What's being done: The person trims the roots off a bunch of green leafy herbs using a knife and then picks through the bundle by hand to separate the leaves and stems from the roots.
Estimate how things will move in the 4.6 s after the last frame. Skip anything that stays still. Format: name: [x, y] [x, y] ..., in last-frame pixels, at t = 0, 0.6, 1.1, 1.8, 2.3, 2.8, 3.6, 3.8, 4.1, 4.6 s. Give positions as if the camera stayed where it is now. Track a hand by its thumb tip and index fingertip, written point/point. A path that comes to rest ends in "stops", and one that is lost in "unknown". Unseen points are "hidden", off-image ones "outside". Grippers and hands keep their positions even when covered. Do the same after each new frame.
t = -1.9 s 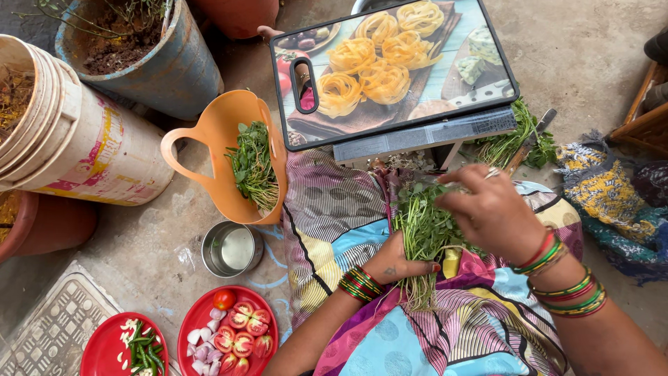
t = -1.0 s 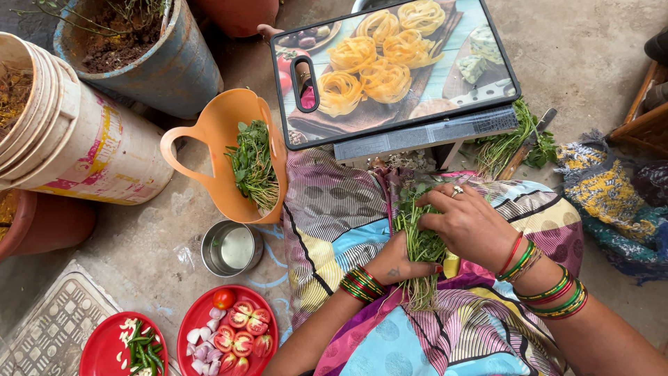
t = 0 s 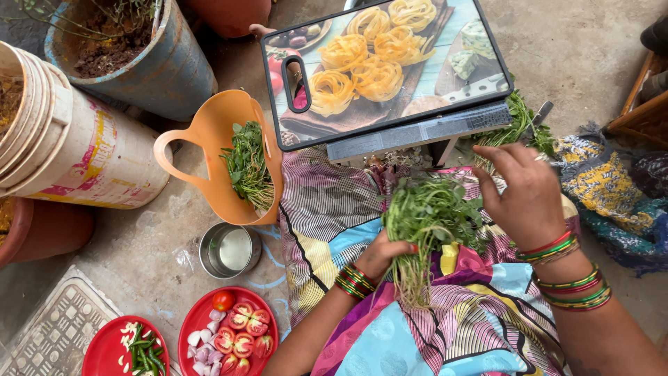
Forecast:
bunch of green leafy herbs with roots: [426, 225] [401, 222] [402, 222] [407, 221] [400, 217] [399, 217] [410, 216] stops
left hand: [410, 247]/[421, 232] [380, 224]/[403, 231] [381, 222]/[402, 230] [381, 218]/[406, 232] [380, 220]/[402, 227] [385, 221]/[401, 231] [383, 216]/[403, 235] [381, 216]/[401, 230] [381, 217]/[402, 224] [382, 216]/[402, 224]
right hand: [477, 171]/[476, 152] [427, 219]/[424, 210] [420, 240]/[418, 234] [456, 235]/[446, 227] [412, 228]/[405, 219] [418, 226]/[417, 221] [413, 268]/[414, 253] [426, 269]/[425, 264] [511, 282]/[504, 276] [565, 286]/[558, 276]

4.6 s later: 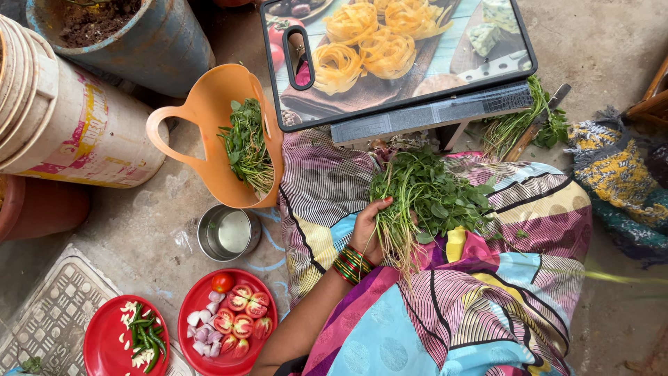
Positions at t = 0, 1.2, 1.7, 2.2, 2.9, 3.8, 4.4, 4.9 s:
left hand: [387, 198]/[407, 208] [391, 202]/[415, 208] [388, 204]/[417, 212] [386, 201]/[417, 210] [391, 203]/[414, 206] [388, 205]/[421, 209] [384, 205]/[417, 209] [385, 209]/[406, 210]
right hand: [578, 280]/[572, 268] [483, 246]/[478, 239] [448, 248]/[456, 216] [418, 248]/[422, 244] [420, 249]/[423, 242] [485, 227]/[491, 221] [459, 216]/[459, 207] [422, 231]/[424, 221]

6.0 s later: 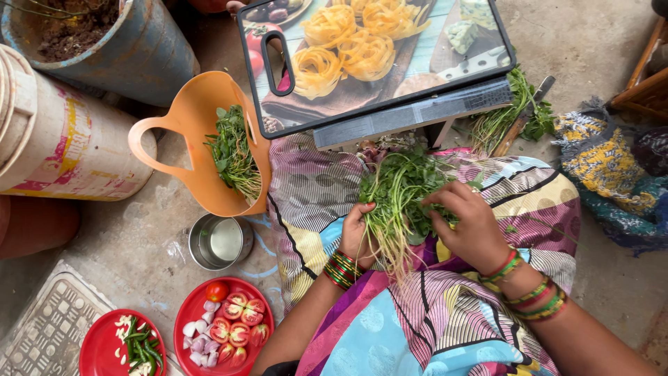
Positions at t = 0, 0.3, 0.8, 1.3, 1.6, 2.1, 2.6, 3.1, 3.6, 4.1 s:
bunch of green leafy herbs with roots: [401, 196] [391, 205] [406, 232] [445, 207] [455, 190] [464, 201] [468, 193] [464, 196] [470, 202] [442, 202]
left hand: [369, 205]/[400, 207] [367, 204]/[392, 205] [383, 202]/[410, 209] [380, 173]/[420, 212] [369, 169]/[404, 186] [402, 189]/[410, 184] [429, 204]/[420, 187] [430, 189]/[427, 179] [458, 209]/[427, 167] [413, 201]/[424, 174]
right hand: [431, 214]/[427, 202] [412, 209]/[385, 186] [401, 222]/[379, 198] [432, 181]/[411, 181] [434, 175]/[430, 162] [463, 162]/[448, 157] [477, 152]/[461, 146] [482, 144]/[461, 138] [476, 154]/[457, 143] [456, 176]/[446, 180]

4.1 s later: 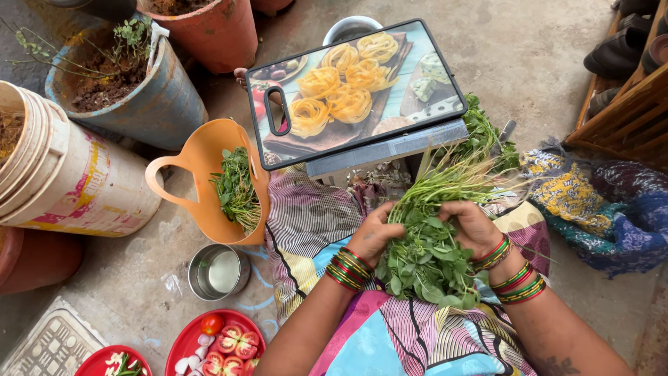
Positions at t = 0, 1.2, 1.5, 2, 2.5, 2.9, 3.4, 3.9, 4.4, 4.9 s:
bunch of green leafy herbs with roots: [431, 232] [427, 235] [429, 240] [429, 241] [429, 242] [432, 246] [430, 246] stops
left hand: [404, 231]/[412, 207] [377, 211]/[394, 205] [399, 223]/[405, 211] [384, 221]/[394, 215] [385, 220]/[400, 217] [392, 224]/[405, 226] [389, 224]/[405, 227] [377, 228]/[387, 226] [389, 242]/[377, 237] [363, 210]/[364, 205]
right hand: [442, 208]/[434, 212] [446, 225]/[437, 231] [431, 234]/[418, 239] [445, 226]/[429, 233] [437, 226]/[418, 233] [436, 230]/[409, 209] [436, 228]/[409, 205] [435, 225]/[408, 205] [434, 229]/[406, 208] [435, 232]/[403, 210]

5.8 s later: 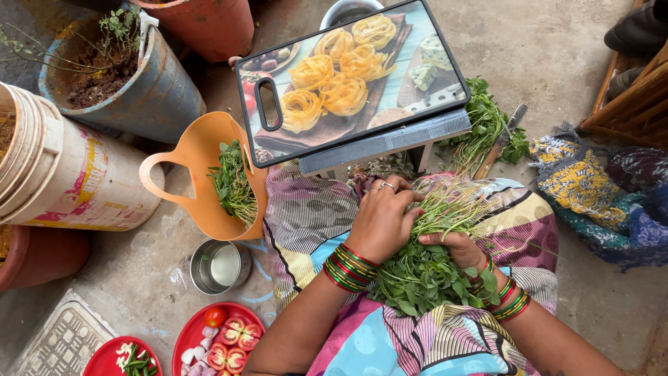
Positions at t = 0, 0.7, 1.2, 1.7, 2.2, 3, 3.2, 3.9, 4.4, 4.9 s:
left hand: [419, 212]/[419, 200] [409, 216]/[405, 213] [381, 193]/[381, 188] [397, 208]/[408, 193] [406, 215]/[408, 205] [372, 179]/[372, 174] [384, 192]/[386, 172] [443, 218]/[438, 212] [437, 219]/[435, 211] [441, 215]/[436, 211]
right hand: [426, 236]/[416, 229] [419, 248]/[410, 244] [418, 242]/[404, 232] [419, 242]/[410, 237] [417, 243]/[407, 235] [418, 244]/[394, 225] [418, 240]/[406, 237] [421, 241]/[408, 237] [420, 244]/[407, 243] [418, 242]/[405, 246]

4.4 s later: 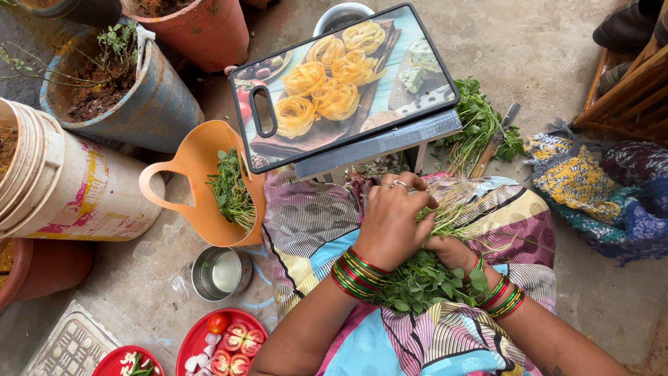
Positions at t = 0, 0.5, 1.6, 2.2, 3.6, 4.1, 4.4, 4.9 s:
bunch of green leafy herbs with roots: [428, 259] [428, 261] [415, 251] [411, 251] [413, 253] [413, 252] [413, 249] [414, 246]
left hand: [431, 217]/[429, 209] [436, 214]/[431, 210] [410, 206]/[405, 202] [366, 190]/[366, 182] [396, 193]/[401, 184] [345, 205]/[348, 172] [394, 241]/[386, 203] [396, 246]/[389, 211]
right hand: [419, 243]/[406, 243] [417, 242]/[404, 246] [412, 247]/[404, 237] [408, 252]/[387, 229] [409, 252]/[399, 247] [405, 252]/[383, 231] [406, 249]/[391, 236] [411, 248]/[400, 241]

